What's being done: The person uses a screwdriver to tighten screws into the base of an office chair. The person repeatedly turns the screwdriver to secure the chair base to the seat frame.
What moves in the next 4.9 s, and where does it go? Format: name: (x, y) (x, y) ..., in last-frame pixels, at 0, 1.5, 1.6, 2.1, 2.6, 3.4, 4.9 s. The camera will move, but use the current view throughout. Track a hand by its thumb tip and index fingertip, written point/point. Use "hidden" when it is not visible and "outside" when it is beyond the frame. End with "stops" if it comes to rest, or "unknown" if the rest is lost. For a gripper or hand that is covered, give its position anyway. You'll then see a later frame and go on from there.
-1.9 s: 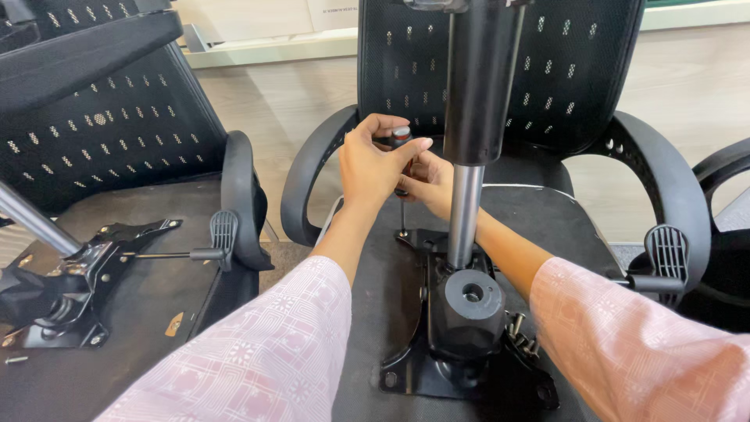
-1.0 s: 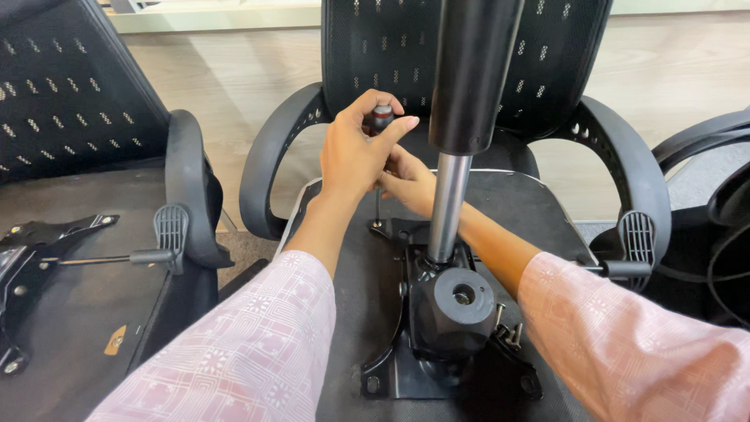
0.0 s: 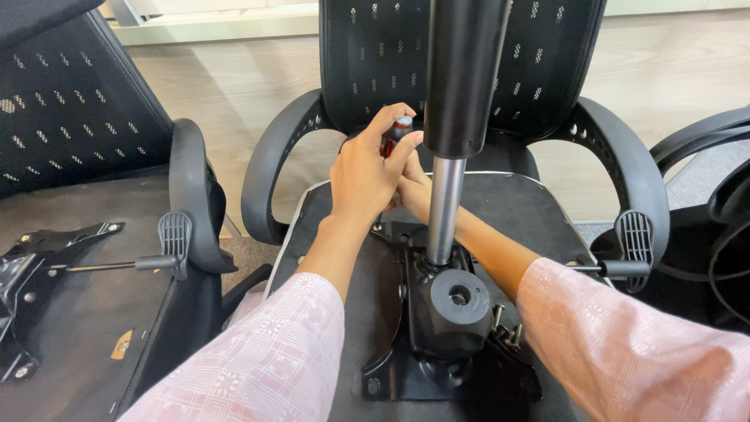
red and black screwdriver: (393, 164) (380, 164) (380, 165) (386, 159) (383, 162) (377, 163) (361, 171)
left hand: (418, 137)/(409, 115) (400, 126)/(373, 126) (402, 120)/(372, 119) (383, 119)/(390, 101) (393, 121)/(380, 113) (367, 110)/(379, 101) (363, 120)/(358, 111)
right hand: (385, 168)/(386, 148) (383, 164)/(380, 142) (379, 164)/(373, 149) (385, 160)/(374, 149) (375, 175)/(369, 152) (378, 163)/(369, 151) (361, 169)/(352, 159)

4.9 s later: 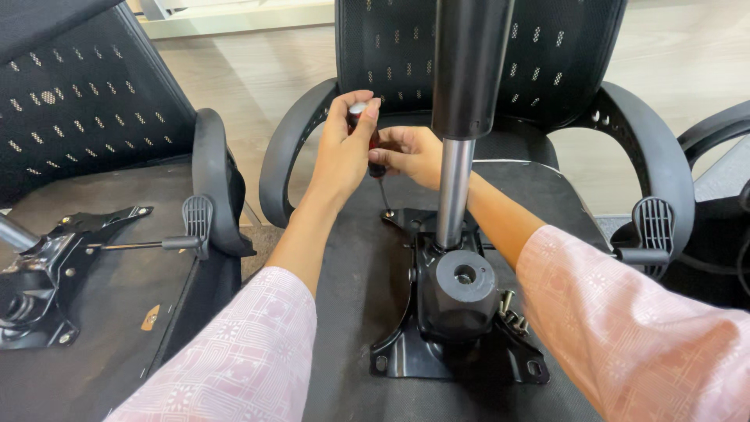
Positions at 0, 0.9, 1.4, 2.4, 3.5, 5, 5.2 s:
red and black screwdriver: (374, 157) (394, 148) (396, 153) (385, 157) (386, 150) stops
left hand: (375, 106)/(371, 99) (400, 101)/(403, 93) (408, 106)/(400, 101) (402, 109)/(386, 110) (375, 100)/(383, 87) (403, 96)/(388, 100) (399, 96)/(375, 101)
right hand: (374, 156)/(365, 146) (387, 161)/(387, 141) (389, 159)/(385, 141) (386, 158)/(393, 127) (383, 149)/(373, 134) (386, 157)/(375, 129) (387, 133)/(382, 109)

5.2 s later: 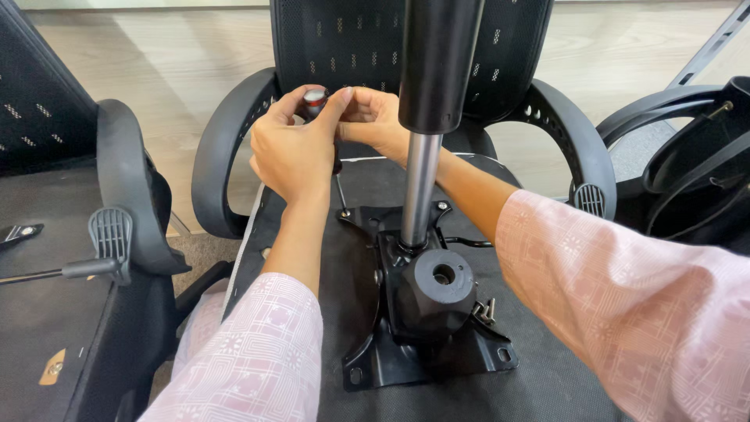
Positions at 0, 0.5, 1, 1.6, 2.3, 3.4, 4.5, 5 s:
red and black screwdriver: (330, 150) (327, 151) (337, 147) (341, 149) (338, 150) (333, 149) (336, 151) (349, 149)
left hand: (348, 90)/(320, 94) (310, 100)/(297, 89) (350, 96)/(328, 75) (348, 100)/(331, 82) (353, 100)/(319, 94) (339, 85)/(334, 85) (342, 87)/(349, 91) (368, 96)/(364, 91)
right hand: (333, 130)/(326, 103) (327, 130)/(323, 106) (334, 140)/(334, 97) (332, 131)/(337, 98) (336, 130)/(340, 100) (333, 129)/(328, 98) (329, 126)/(319, 107) (338, 129)/(341, 110)

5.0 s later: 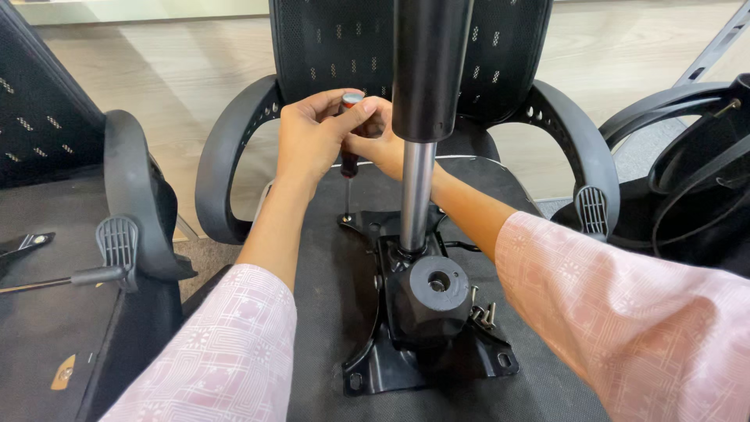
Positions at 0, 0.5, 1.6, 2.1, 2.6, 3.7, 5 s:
red and black screwdriver: (349, 156) (342, 158) (342, 154) (349, 157) (350, 151) (334, 147) (341, 152)
left hand: (367, 104)/(363, 98) (369, 102)/(334, 103) (356, 225)/(345, 210) (353, 227)/(343, 210) (351, 181)/(352, 176) (350, 139)/(329, 126) (358, 126)/(333, 120)
right hand: (338, 136)/(341, 117) (332, 137)/(322, 125) (320, 127)/(328, 131) (325, 123)/(337, 137) (329, 118)/(329, 129) (324, 110)/(325, 90) (321, 105)/(325, 92)

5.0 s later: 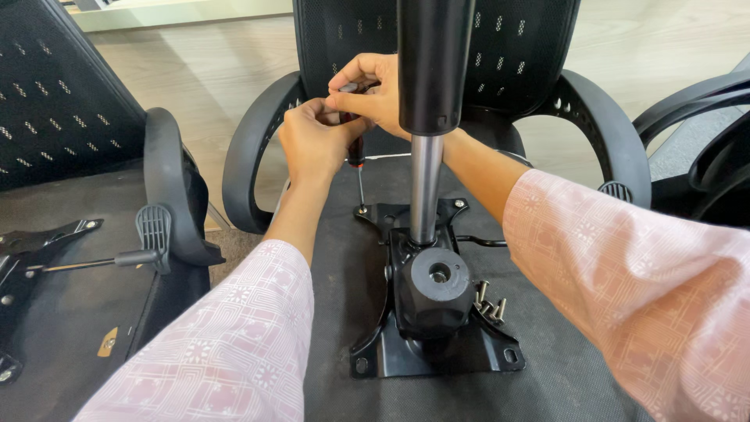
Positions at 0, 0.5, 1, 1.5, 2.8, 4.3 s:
red and black screwdriver: (355, 144) (356, 144) (361, 146) (371, 141) (356, 138) (361, 141)
left hand: (371, 118)/(348, 113) (366, 125)/(356, 90) (376, 129)/(360, 98) (390, 134)/(362, 110) (367, 137)/(363, 130) (374, 161)/(370, 151)
right hand: (335, 99)/(339, 85) (340, 98)/(341, 85) (344, 85)/(337, 92) (349, 98)/(372, 77) (347, 117)/(353, 79) (349, 126)/(355, 83)

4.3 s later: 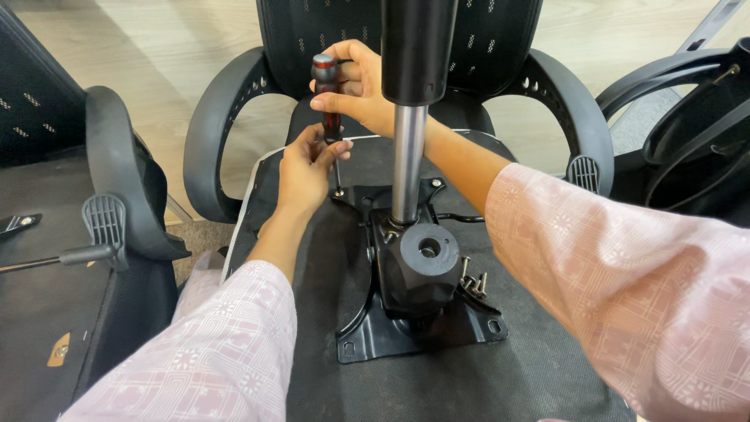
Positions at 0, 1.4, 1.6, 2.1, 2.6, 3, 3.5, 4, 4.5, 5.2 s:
red and black screwdriver: (332, 122) (326, 118) (316, 118) (328, 115) (325, 115) (313, 123) (315, 117) (340, 122) (416, 184) (393, 192)
left hand: (345, 143)/(340, 133) (349, 131)/(319, 116) (333, 121)/(314, 117) (347, 135)/(327, 122) (329, 111)/(319, 88) (338, 119)/(316, 106) (324, 110)/(316, 85) (342, 117)/(329, 81) (335, 201)/(331, 186) (339, 209)/(332, 185)
right hand: (318, 104)/(323, 58) (319, 94)/(313, 57) (304, 94)/(303, 61) (306, 96)/(304, 59) (310, 75)/(309, 42) (298, 102)/(303, 64) (303, 87)/(294, 50) (314, 97)/(326, 80) (425, 186)/(408, 175) (393, 191)/(382, 187)

